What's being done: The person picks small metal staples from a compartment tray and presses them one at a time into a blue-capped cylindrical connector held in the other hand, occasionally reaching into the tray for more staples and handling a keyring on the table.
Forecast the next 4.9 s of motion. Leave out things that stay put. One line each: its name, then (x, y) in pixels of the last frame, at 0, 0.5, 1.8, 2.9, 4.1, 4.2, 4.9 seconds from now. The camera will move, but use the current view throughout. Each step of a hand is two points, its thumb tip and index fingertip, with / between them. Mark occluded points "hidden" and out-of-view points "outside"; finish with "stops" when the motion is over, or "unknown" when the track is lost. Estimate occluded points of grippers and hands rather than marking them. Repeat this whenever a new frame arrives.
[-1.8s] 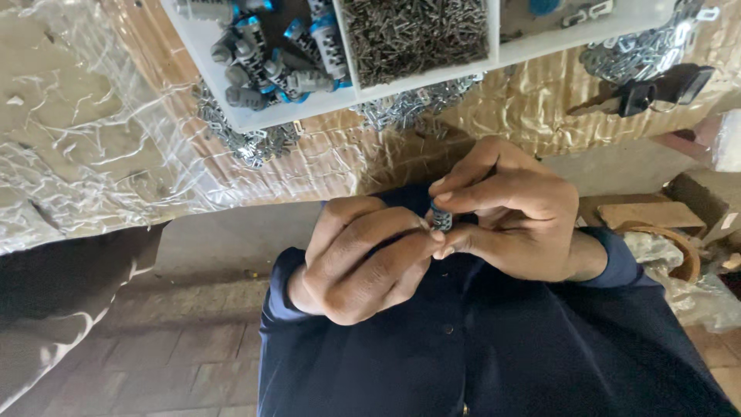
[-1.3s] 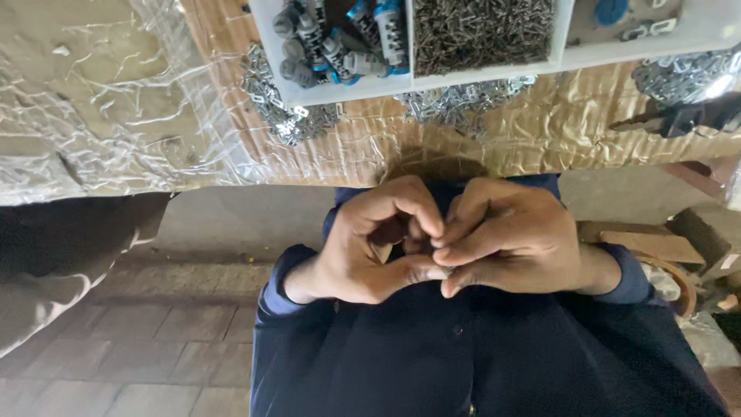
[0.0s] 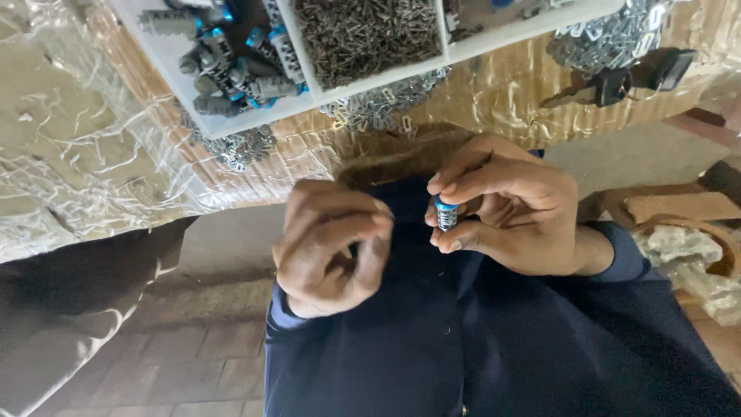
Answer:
blue-capped cylindrical connector: (446, 213) (438, 258) (439, 222) (522, 183) (428, 234) (425, 227) (433, 289)
keyring with black-headed keys: (633, 80) (633, 80) (633, 80) (372, 204) (367, 269) (363, 275) (382, 308)
left hand: (402, 205)/(391, 210) (437, 269)/(427, 225) (422, 224)/(422, 226) (410, 225)/(385, 185) (413, 247)/(393, 234) (410, 248)/(393, 235) (430, 322)/(440, 314)
right hand: (447, 236)/(448, 193) (445, 278)/(431, 244) (449, 249)/(446, 202) (511, 194)/(517, 170) (434, 245)/(432, 227) (434, 240)/(432, 219) (439, 300)/(427, 269)

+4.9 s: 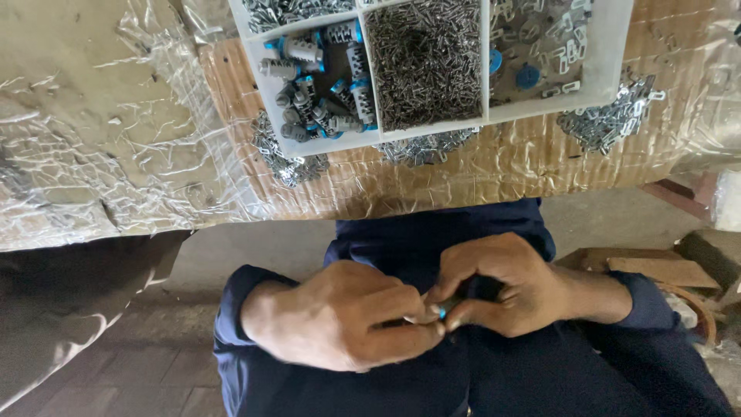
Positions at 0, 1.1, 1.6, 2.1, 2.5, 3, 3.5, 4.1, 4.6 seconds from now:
blue-capped cylindrical connector: (442, 313) (472, 53) (466, 82) (459, 102) (459, 100) (470, 85) (473, 92) (468, 104) (466, 102)
left hand: (446, 337)/(456, 328) (413, 75)/(405, 65) (441, 99)/(424, 82) (446, 109)/(429, 93) (446, 117)/(426, 101) (462, 92)/(435, 69) (436, 109)/(408, 81) (436, 120)/(406, 87) (441, 121)/(409, 100)
right hand: (446, 324)/(439, 293) (496, 42)/(492, 18) (477, 94)/(490, 41) (482, 125)/(486, 79) (481, 121)/(484, 79) (473, 100)/(481, 58) (493, 114)/(501, 56) (491, 125)/(494, 77) (485, 127)/(494, 80)

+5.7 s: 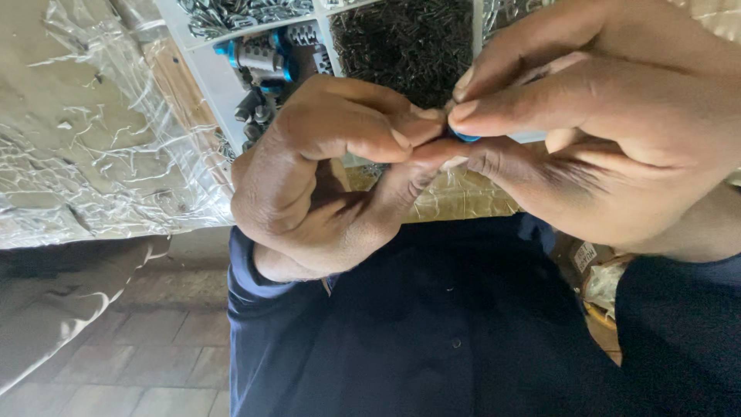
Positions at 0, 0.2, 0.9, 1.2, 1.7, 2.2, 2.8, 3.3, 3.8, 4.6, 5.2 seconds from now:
blue-capped cylindrical connector: (462, 130) (467, 109) (480, 72) (474, 104) (479, 93) (475, 105) (468, 85) (696, 231) (522, 222) (664, 155) (434, 264)
left hand: (435, 154)/(393, 127) (443, 115)/(398, 102) (424, 93)/(406, 87) (425, 142)/(383, 122) (432, 92)/(407, 76) (423, 137)/(375, 83) (402, 97)/(381, 80) (643, 124)/(690, 101) unknown
right hand: (484, 149)/(485, 107) (475, 144)/(474, 70) (493, 112)/(512, 37) (487, 141)/(511, 68) (476, 123)/(497, 44) (482, 137)/(508, 67) (494, 106)/(515, 51) (641, 239)/(718, 207) (511, 239)/(537, 218) (629, 177)/(707, 144) (439, 282)/(436, 251)

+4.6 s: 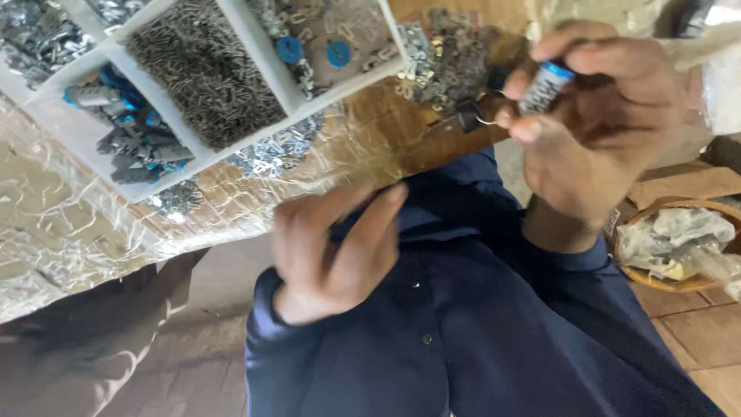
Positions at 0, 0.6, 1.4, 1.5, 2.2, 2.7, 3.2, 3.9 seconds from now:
blue-capped cylindrical connector: (544, 88) (368, 253) (363, 254) (371, 262) (361, 253) (370, 239) (355, 252) (380, 242)
small flat metal staple: hidden hidden hidden (255, 175) (255, 175) (327, 246) hidden hidden
left hand: (384, 183)/(382, 177) (295, 206)/(242, 186) (298, 208)/(240, 184) (299, 211)/(243, 188) (307, 221)/(266, 197) (351, 251)/(337, 248) (321, 235)/(292, 217) (359, 240)/(352, 241)
right hand: (524, 119)/(576, 65) (381, 271)/(363, 239) (375, 271)/(362, 243) (378, 274)/(365, 245) (374, 269)/(356, 241) (377, 252)/(364, 221) (370, 274)/(344, 241) (389, 255)/(377, 225)

